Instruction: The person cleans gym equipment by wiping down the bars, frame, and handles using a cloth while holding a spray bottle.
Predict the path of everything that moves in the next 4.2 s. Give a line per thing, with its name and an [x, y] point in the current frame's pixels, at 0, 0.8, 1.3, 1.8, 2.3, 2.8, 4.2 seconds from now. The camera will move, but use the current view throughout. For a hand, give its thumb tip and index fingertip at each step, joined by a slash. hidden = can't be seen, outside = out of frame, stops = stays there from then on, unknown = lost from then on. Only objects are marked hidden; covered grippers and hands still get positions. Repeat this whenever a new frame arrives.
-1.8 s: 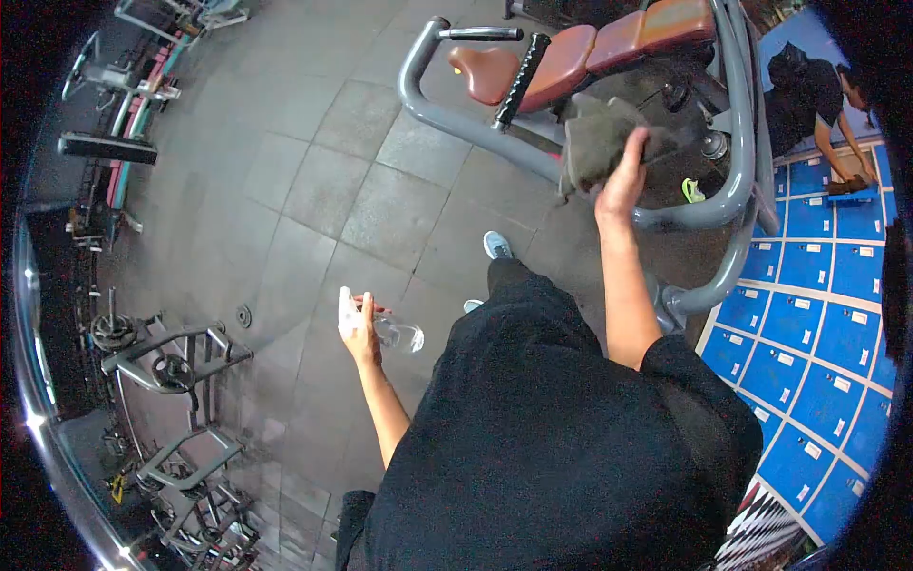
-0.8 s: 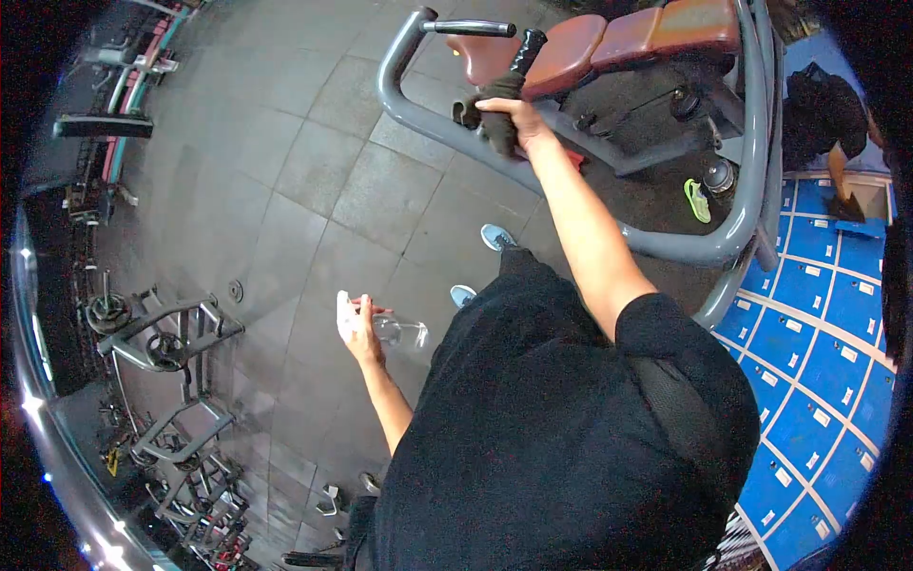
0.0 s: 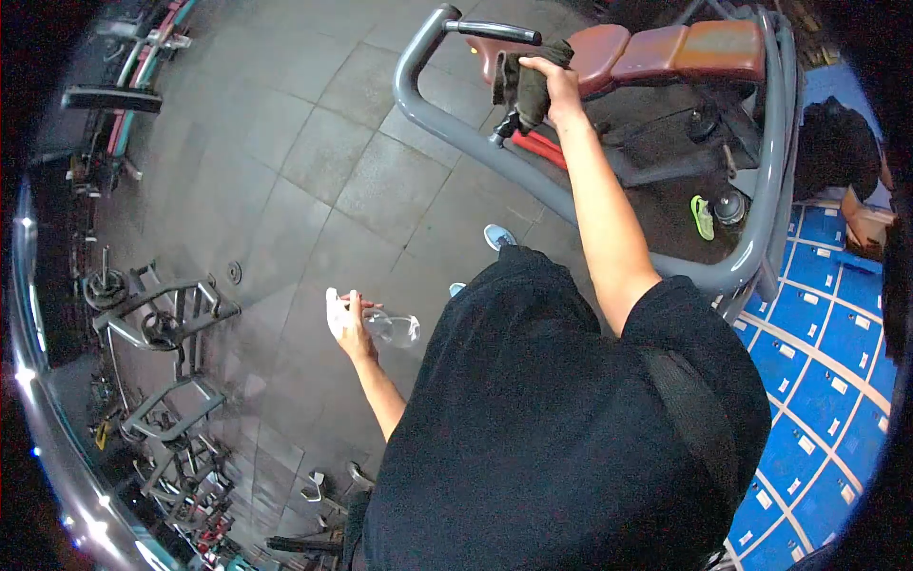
olive-gray cleaning cloth: [529, 83] [546, 175] [603, 221] [535, 183] [582, 212] [585, 215] [576, 206]
clear spray bottle: [381, 324] [374, 302] [377, 321] [370, 311] [368, 311] [364, 308] [399, 288]
left hand: [352, 293]/[335, 285] [353, 269]/[335, 258] [360, 285]/[342, 271] [352, 277]/[332, 261] [346, 279]/[325, 266] [345, 277]/[322, 262] [391, 253]/[375, 234]
right hand: [524, 62]/[526, 62] [478, 177]/[509, 156] [566, 239]/[591, 202] [497, 173]/[525, 170] [546, 210]/[573, 194] [559, 230]/[573, 194] [555, 212]/[576, 187]

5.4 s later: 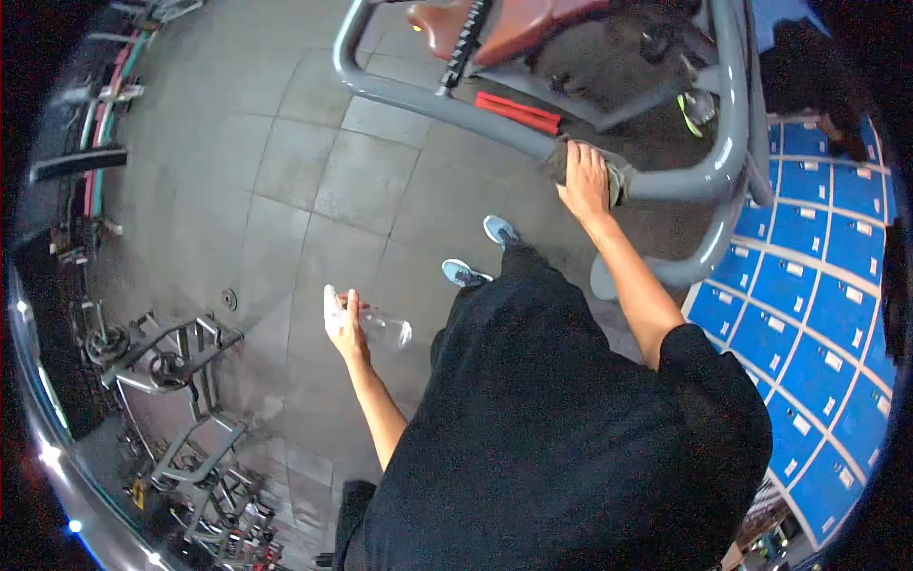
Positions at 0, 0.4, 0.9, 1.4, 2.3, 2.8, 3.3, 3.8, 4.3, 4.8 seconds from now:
olive-gray cleaning cloth: [588, 171] [462, 110] [415, 85] [555, 252] [858, 292] [750, 116] [757, 94] [722, 6] [784, 138] [734, 147]
clear spray bottle: [375, 325] [374, 361] [383, 366] [381, 364] [526, 397] [506, 393] [572, 367] [598, 363] [601, 375] [590, 401]
left hand: [349, 291]/[334, 284] [339, 339]/[322, 336] [356, 341]/[335, 334] [363, 334]/[339, 317] [506, 379]/[490, 367] [483, 373]/[454, 364] [545, 360]/[514, 361] [574, 362]/[544, 367] [574, 378]/[543, 385] [566, 404]/[537, 405]
right hand: [565, 183]/[571, 146] [425, 104]/[423, 75] [383, 92]/[378, 68] [576, 224]/[584, 196] unknown

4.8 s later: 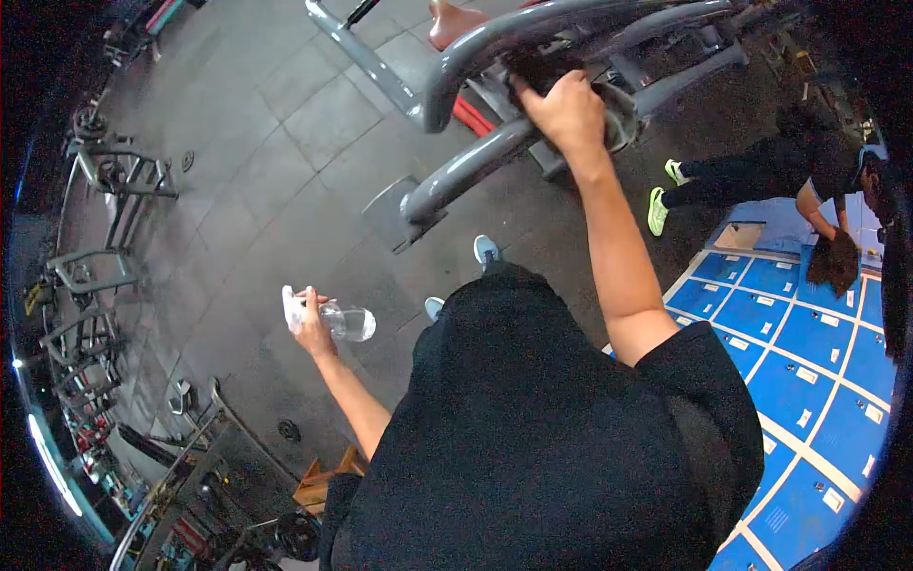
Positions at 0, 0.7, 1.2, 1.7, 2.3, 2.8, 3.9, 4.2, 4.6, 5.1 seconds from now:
olive-gray cleaning cloth: [568, 94] [461, 165] [518, 117] [538, 111] [685, 242] [603, 166] [619, 68] [612, 117] [596, 196] [685, 54]
clear spray bottle: [340, 320] [329, 380] [320, 388] [305, 342] [334, 320] [403, 333] [495, 330] [486, 327] [484, 311] [508, 281]
left hand: [308, 291]/[290, 284] [302, 354]/[294, 348] [289, 367]/[272, 361] [275, 319]/[258, 310] [316, 284]/[299, 272] [373, 304]/[342, 304] [472, 299]/[436, 304] [470, 302]/[435, 298] [471, 281]/[437, 280] [486, 249]/[479, 249]
right hand: [514, 85]/[582, 78] [392, 211]/[417, 198] [438, 149]/[470, 142] [462, 128]/[493, 130] [747, 253]/[735, 221] [626, 151]/[606, 138] [596, 63]/[607, 50] [571, 48]/[579, 36] [604, 173]/[601, 168] [680, 51]/[685, 49]

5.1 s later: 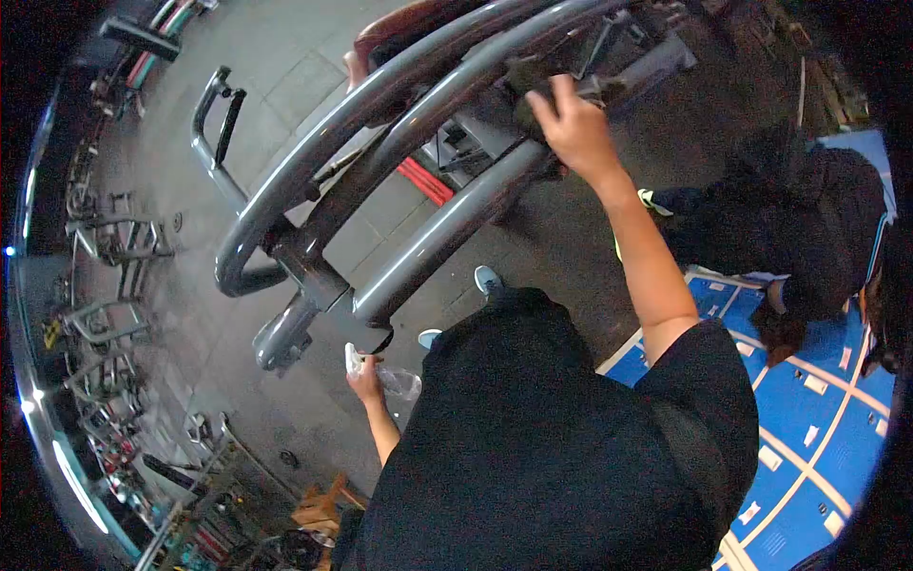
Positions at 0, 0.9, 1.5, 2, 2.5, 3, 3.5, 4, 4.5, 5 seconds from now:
olive-gray cleaning cloth: [549, 94] [529, 90] [322, 408] [273, 308] [251, 289] [185, 245] [182, 151] [222, 79] [259, 93] [321, 80]
clear spray bottle: [392, 378] [396, 421] [276, 428] [236, 391] [200, 337] [159, 246] [168, 167] [192, 89] [247, 2] outside
left hand: [369, 352]/[366, 350] [364, 408]/[364, 410] [254, 414]/[256, 413] [221, 373]/[222, 372] [191, 313]/[188, 304] [158, 226]/[160, 224] [170, 147]/[172, 138] [200, 71]/[205, 67] outside outside
right hand: [537, 96]/[552, 84] [506, 101]/[511, 87] [208, 321]/[199, 242] [168, 210]/[176, 172] [243, 271]/[239, 261] [192, 231]/[188, 224] [198, 132]/[192, 129] [243, 64]/[241, 54] [261, 100]/[265, 103] [295, 96]/[308, 98]

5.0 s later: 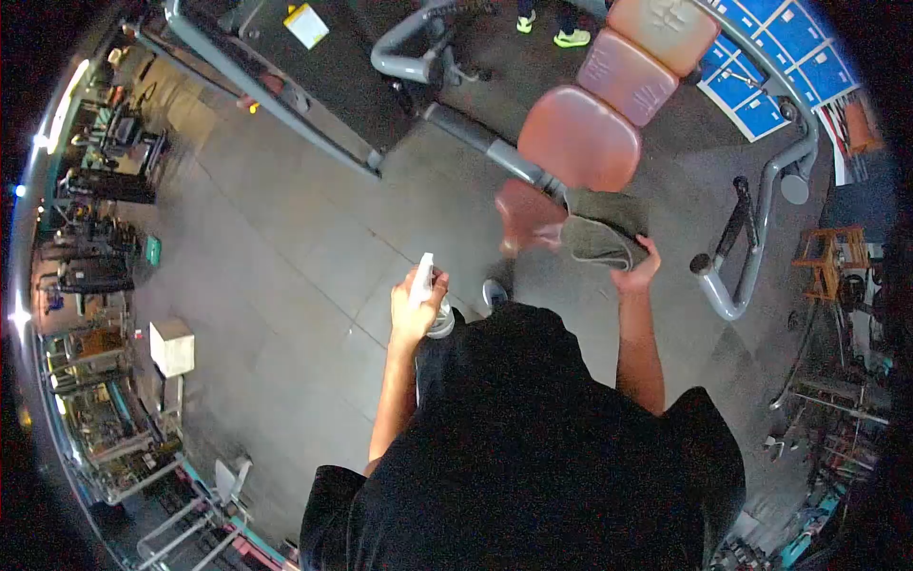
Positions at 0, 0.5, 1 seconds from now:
olive-gray cleaning cloth: [603, 228] [538, 187] [573, 260]
clear spray bottle: [434, 305] [360, 228] [346, 208]
left hand: [443, 275]/[436, 275] [370, 205]/[367, 205] [368, 193]/[365, 192]
right hand: [640, 244]/[633, 234] [591, 195]/[572, 178] [597, 287]/[599, 272]

